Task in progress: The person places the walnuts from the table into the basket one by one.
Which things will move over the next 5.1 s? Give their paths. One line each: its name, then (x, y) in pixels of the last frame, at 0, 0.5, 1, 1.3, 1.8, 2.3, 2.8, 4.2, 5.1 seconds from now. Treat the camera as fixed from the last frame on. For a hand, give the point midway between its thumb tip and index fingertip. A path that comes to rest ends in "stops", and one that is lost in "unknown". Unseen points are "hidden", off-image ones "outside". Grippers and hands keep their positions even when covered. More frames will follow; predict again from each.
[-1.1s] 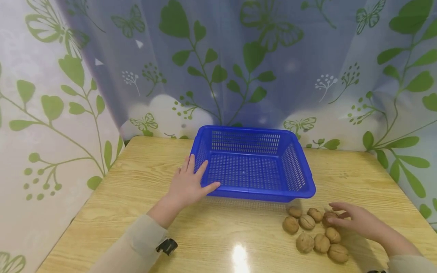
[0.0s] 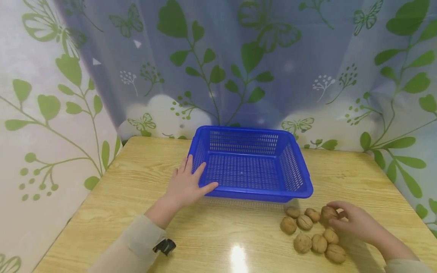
dark brown walnut: (328, 215) (332, 209) (330, 203) (330, 200) (330, 191) (326, 186) (313, 176) (278, 155) (256, 143)
right hand: (321, 210) (323, 205) (322, 199) (323, 195) (325, 186) (321, 181) (308, 171) (275, 153) (254, 142)

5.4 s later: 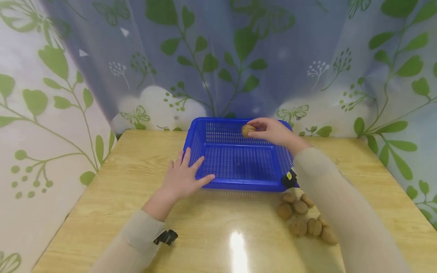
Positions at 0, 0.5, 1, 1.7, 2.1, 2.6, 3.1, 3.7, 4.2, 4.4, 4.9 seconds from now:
dark brown walnut: (248, 131) (237, 129) (223, 134) (210, 143) (207, 147) stops
small light brown walnut: (307, 200) (307, 200) (307, 200) (307, 200) (307, 200) (307, 200) (307, 200) (307, 200) (310, 199) (315, 195) (319, 188)
right hand: (246, 130) (236, 129) (222, 134) (212, 141) (222, 132) (263, 134) (308, 156) (303, 192) (305, 194) (308, 191) (312, 183)

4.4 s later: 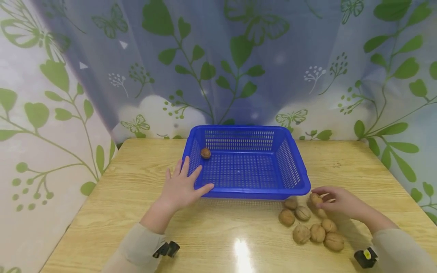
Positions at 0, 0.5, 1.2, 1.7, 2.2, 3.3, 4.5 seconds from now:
small light brown walnut: (316, 200) (320, 193) (323, 182) (316, 175) (298, 165) (265, 143) (233, 147)
right hand: (309, 196) (313, 188) (318, 178) (309, 170) (293, 161) (262, 143) (231, 145)

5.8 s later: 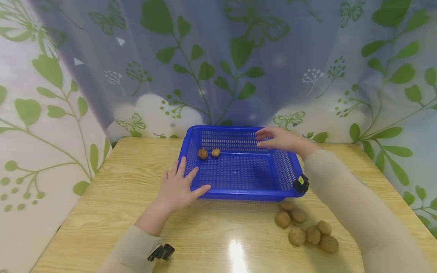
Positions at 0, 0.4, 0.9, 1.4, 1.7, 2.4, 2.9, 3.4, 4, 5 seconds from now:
oval tan walnut: (287, 205) (287, 205) (287, 205) (287, 205) (286, 205) (291, 208) (300, 210) (309, 205) (316, 195) (306, 172)
right hand: (255, 140) (278, 152) (304, 172) (288, 198) (281, 196) (287, 203) (295, 205) (304, 200) (311, 190) (300, 169)

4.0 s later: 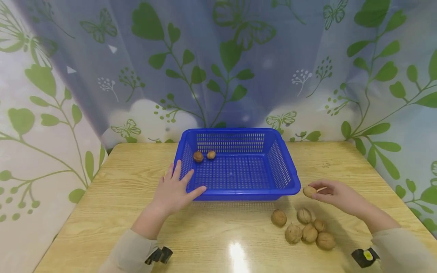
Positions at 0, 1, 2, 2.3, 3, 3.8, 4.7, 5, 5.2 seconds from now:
oval tan walnut: (309, 192) (298, 169) (268, 150) (259, 144) (241, 135) (231, 146) (224, 157) stops
right hand: (305, 187) (293, 167) (265, 150) (256, 143) (240, 135) (229, 146) (224, 149) (231, 142) (240, 140)

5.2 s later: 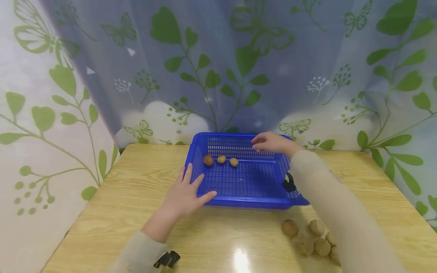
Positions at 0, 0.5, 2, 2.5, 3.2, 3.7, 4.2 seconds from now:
pale ridged walnut: (316, 227) (316, 227) (319, 229) (319, 227) (319, 225) (324, 214) (329, 190)
right hand: (252, 145) (279, 156) (312, 217) (312, 217) (312, 216) (317, 204) (322, 183)

